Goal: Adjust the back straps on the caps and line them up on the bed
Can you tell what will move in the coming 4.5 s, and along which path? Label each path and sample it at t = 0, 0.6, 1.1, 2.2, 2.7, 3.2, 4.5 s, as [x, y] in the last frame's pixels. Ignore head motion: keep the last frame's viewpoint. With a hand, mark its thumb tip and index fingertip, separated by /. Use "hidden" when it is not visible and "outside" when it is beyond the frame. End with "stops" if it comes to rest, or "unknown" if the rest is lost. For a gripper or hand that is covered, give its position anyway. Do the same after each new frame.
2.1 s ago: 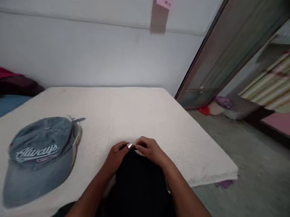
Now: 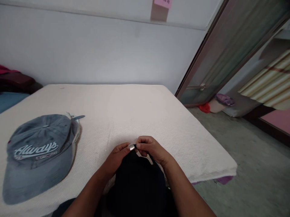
navy baseball cap: [139, 182] [138, 183] [137, 181] [138, 182] [138, 185] [137, 185] [138, 189]
left hand: [133, 146]/[136, 147] [133, 148]/[137, 146] [129, 145]/[134, 146] [132, 147]/[137, 149] [135, 150]/[135, 152] [133, 151]/[133, 153] [137, 157]/[138, 157]
right hand: [137, 146]/[138, 148] [136, 143]/[132, 144] [141, 141]/[137, 145] [139, 147]/[139, 148] [140, 149]/[139, 147] [139, 149]/[137, 147] [137, 153]/[136, 149]

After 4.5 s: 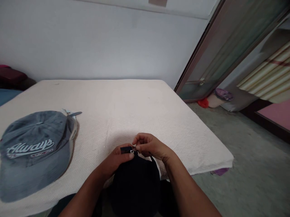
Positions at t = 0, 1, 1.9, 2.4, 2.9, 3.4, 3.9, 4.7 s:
navy baseball cap: [136, 184] [135, 184] [135, 186] [135, 187] [134, 187] [130, 177] [137, 154] [116, 137]
left hand: [135, 153]/[137, 152] [135, 154]/[136, 151] [134, 154]/[138, 151] [130, 147]/[134, 154] [133, 153]/[136, 156] [118, 138]/[120, 140] [119, 143]/[127, 144] [100, 131]/[101, 120]
right hand: [136, 148]/[135, 145] [139, 150]/[136, 145] [136, 151]/[135, 147] [135, 151]/[134, 148] [135, 153]/[134, 150] [138, 144]/[134, 146] [154, 124]/[152, 123] [149, 141]/[146, 139]

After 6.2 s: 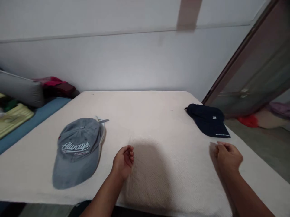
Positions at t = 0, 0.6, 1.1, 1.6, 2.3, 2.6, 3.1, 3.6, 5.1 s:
grey "Always" baseball cap: [78, 148] [78, 148] [83, 148] [102, 168] [139, 187] [133, 184] [146, 189] [149, 197] [148, 196]
left hand: [129, 147]/[129, 147] [65, 151]/[67, 150] [72, 151]/[61, 145] [80, 155]/[81, 148] [124, 153]/[126, 147] [121, 148]/[122, 142] [138, 153]/[140, 151] [145, 153]/[147, 152] [144, 151]/[144, 152]

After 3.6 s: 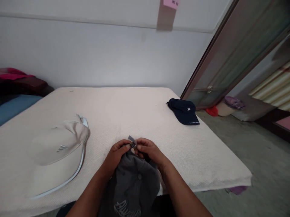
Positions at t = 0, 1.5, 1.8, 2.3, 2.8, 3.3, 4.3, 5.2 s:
left hand: [131, 145]/[133, 145] [130, 144]/[130, 145] [130, 144]/[132, 144] [130, 145]/[130, 144] [130, 146]/[130, 148] [131, 148]/[130, 152] [133, 151]/[133, 152] [136, 152]/[133, 153]
right hand: [138, 146]/[134, 144] [137, 139]/[135, 147] [132, 145]/[134, 153] [135, 140]/[134, 150] [133, 144]/[136, 150] [134, 147]/[136, 151] [136, 148]/[136, 146] [138, 150]/[138, 149]

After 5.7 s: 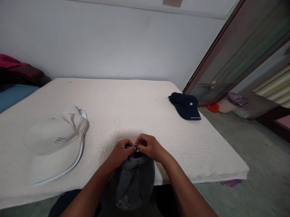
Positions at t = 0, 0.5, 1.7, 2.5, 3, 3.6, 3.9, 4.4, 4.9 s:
left hand: [137, 147]/[134, 148] [138, 148]/[136, 149] [135, 146]/[134, 146] [136, 147]/[134, 147] [136, 147]/[136, 146] [137, 149]/[137, 148] [135, 150]/[134, 151] [135, 149]/[132, 152] [128, 148]/[130, 150]
right hand: [140, 147]/[137, 146] [140, 149]/[136, 146] [138, 147]/[135, 144] [139, 146]/[135, 144] [139, 147]/[136, 144] [139, 148]/[136, 146] [138, 150]/[135, 146] [137, 154]/[135, 149] [137, 150]/[137, 146]

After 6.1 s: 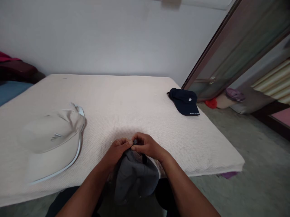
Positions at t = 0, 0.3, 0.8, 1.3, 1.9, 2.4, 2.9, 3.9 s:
grey "Always" baseball cap: [135, 175] [136, 176] [136, 175] [137, 175] [137, 176] [129, 164] [142, 159] [139, 132]
left hand: [132, 142]/[131, 147] [134, 143]/[132, 148] [133, 142]/[132, 147] [131, 139]/[129, 146] [126, 137]/[127, 147] [113, 125]/[118, 129] [128, 140]/[132, 139] [112, 127]/[116, 127]
right hand: [133, 148]/[133, 144] [134, 148]/[133, 145] [133, 146]/[134, 142] [141, 144]/[139, 140] [142, 141]/[141, 137] [142, 139]/[138, 134] [152, 122]/[150, 121] [168, 131]/[165, 131]

